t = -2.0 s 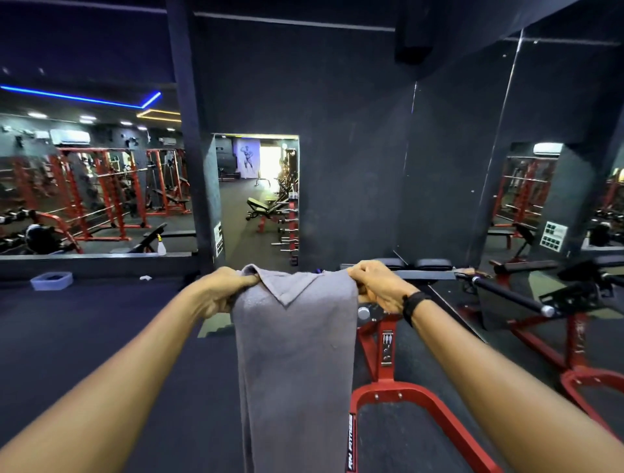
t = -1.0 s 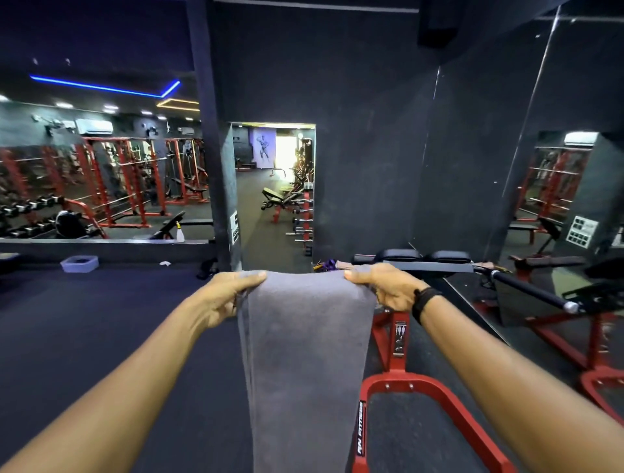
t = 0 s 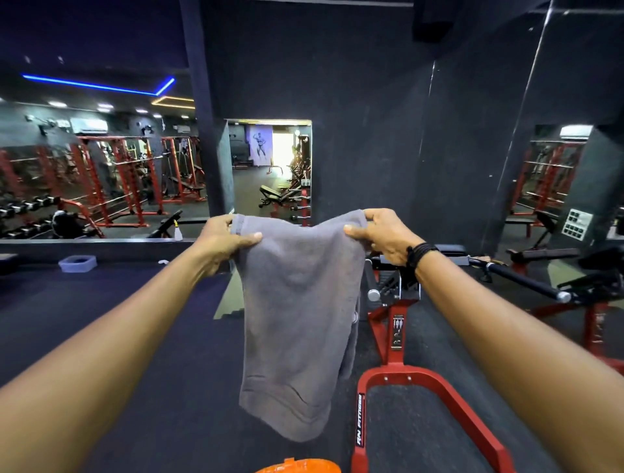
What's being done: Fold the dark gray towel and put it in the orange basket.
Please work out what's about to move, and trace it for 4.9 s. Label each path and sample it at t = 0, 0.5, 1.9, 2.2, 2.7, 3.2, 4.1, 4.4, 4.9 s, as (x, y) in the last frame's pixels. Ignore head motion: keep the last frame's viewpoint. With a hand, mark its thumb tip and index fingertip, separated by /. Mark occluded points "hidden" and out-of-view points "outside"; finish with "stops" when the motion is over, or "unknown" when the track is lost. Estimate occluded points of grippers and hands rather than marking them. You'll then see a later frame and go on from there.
dark gray towel: (298, 322) (292, 320) (294, 302) (299, 307) (300, 317) (309, 262) (329, 307) (343, 362) (341, 472)
left hand: (263, 232)/(255, 224) (258, 235)/(246, 217) (273, 254)/(267, 252) (264, 257)/(264, 254) (266, 280)/(254, 247) (268, 246)/(262, 223) (267, 302)/(255, 285) (260, 361)/(252, 338) (252, 442)/(249, 421)
right hand: (341, 228)/(342, 223) (344, 238)/(353, 213) (344, 264)/(342, 266) (342, 251)/(335, 248) (344, 269)/(350, 243) (352, 243)/(349, 228) (324, 274)/(333, 273) (333, 335)/(342, 329) (323, 445)/(329, 435)

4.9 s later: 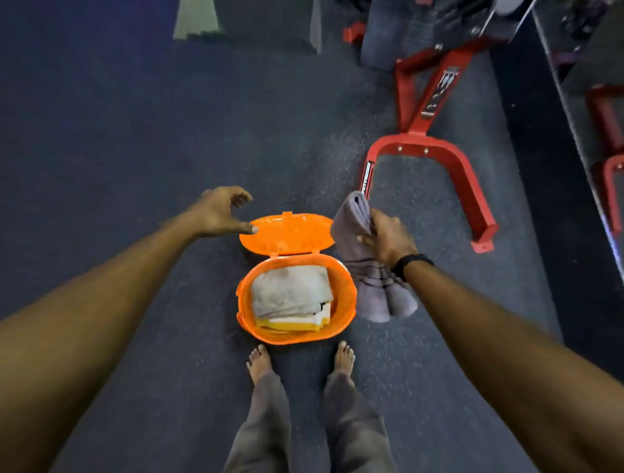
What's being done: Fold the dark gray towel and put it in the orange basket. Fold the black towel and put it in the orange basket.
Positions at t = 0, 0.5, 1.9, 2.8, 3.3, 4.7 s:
dark gray towel: (369, 261) (289, 295) (289, 295) hidden hidden hidden
left hand: (257, 234)/(249, 203) (272, 295)/(267, 270) (336, 158)/(320, 109) unknown
right hand: (355, 240)/(363, 227) (326, 287)/(328, 266) (390, 152)/(398, 112) unknown

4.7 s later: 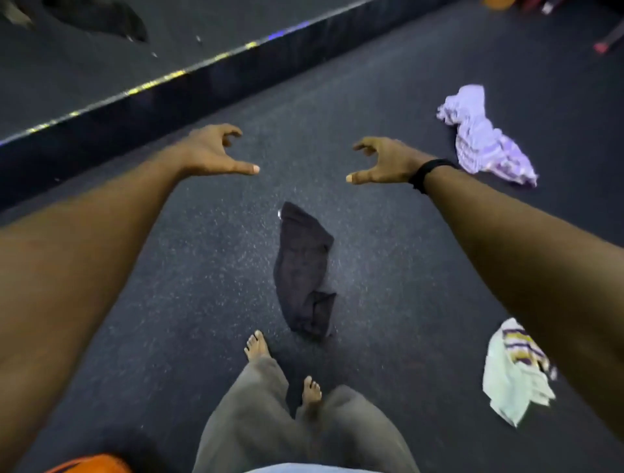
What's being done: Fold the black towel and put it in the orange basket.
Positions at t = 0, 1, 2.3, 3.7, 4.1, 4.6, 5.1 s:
black towel with white tag: (304, 270) (301, 279) (312, 242) outside hidden hidden hidden
left hand: (262, 172)/(240, 138) (299, 298)/(294, 285) (306, 265)/(301, 245) unknown
right hand: (345, 182)/(357, 152) (316, 326)/(331, 319) (328, 248)/(328, 246) unknown

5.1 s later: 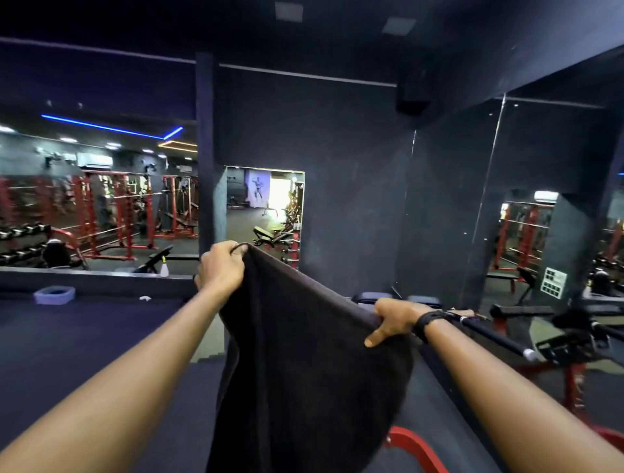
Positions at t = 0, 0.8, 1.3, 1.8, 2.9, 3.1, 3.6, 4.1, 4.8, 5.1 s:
black towel with white tag: (307, 371) (280, 373) (278, 376) (276, 371) (267, 355) (254, 350) (280, 374) (286, 357) (281, 360) (284, 374)
left hand: (241, 245)/(241, 258) (263, 295)/(278, 276) (285, 288)/(287, 273) (302, 291)/(294, 267) (246, 252)/(255, 248) (223, 257)/(226, 256) (240, 277)/(241, 282) (268, 303)/(258, 308) (250, 288)/(255, 291) (250, 297)/(250, 300)
right hand: (368, 342)/(383, 333) (289, 275)/(285, 271) (298, 273)/(292, 270) (310, 264)/(302, 265) (317, 328)/(336, 321) (322, 270)/(332, 280) (327, 285)/(332, 272) (332, 302)/(327, 310) (318, 287)/(320, 286) (322, 296)/(322, 300)

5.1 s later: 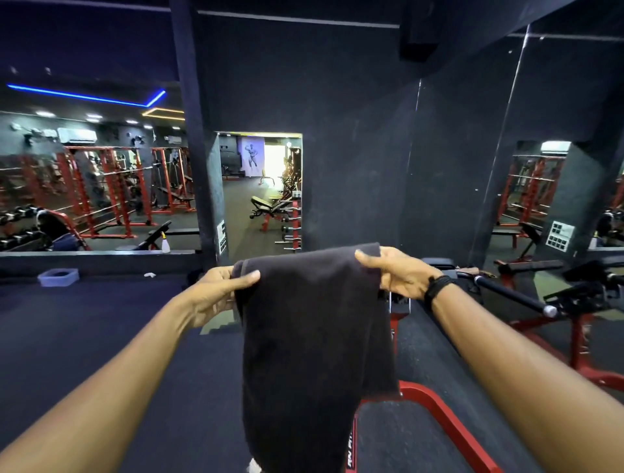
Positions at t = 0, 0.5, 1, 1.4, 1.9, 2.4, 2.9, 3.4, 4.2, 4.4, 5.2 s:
black towel with white tag: (310, 356) (312, 363) (302, 343) (301, 341) (298, 343) (298, 269) (306, 314) (306, 313) (303, 315) (301, 322) outside
left hand: (265, 274)/(264, 276) (258, 277)/(256, 271) (257, 267)/(238, 244) (257, 260)/(247, 240) (256, 256)/(245, 252) (274, 213)/(269, 207) (266, 293)/(266, 282) (261, 283)/(252, 260) (246, 283)/(244, 282) (244, 300)/(239, 301) outside
right hand: (347, 268)/(345, 272) (348, 267)/(347, 265) (346, 269)/(347, 252) (351, 256)/(363, 232) (358, 253)/(358, 253) (356, 213)/(351, 209) (349, 272)/(345, 267) (349, 280)/(354, 241) (335, 292)/(336, 285) (326, 294)/(329, 287) outside

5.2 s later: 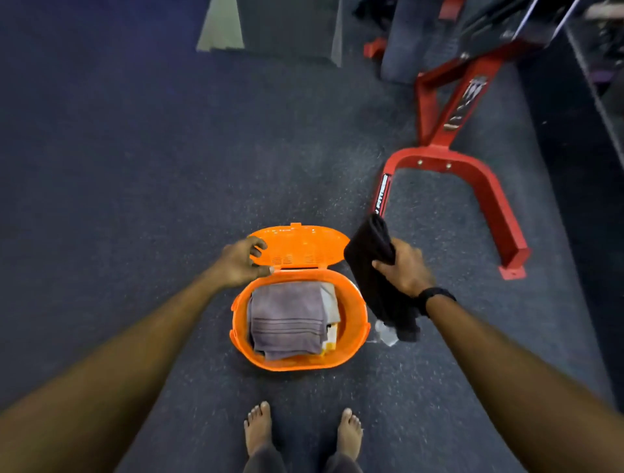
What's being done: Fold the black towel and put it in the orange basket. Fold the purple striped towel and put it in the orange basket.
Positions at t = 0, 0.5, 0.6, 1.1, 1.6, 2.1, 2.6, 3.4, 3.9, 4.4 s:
black towel with white tag: (378, 280) (294, 317) (294, 317) (294, 317) hidden hidden hidden hidden hidden hidden
left hand: (278, 275)/(266, 251) (265, 300)/(257, 280) (265, 302)/(256, 281) (319, 184)/(292, 136) unknown
right hand: (374, 264)/(379, 249) (335, 301)/(340, 285) (337, 300)/(342, 283) (439, 184)/(454, 149) unknown

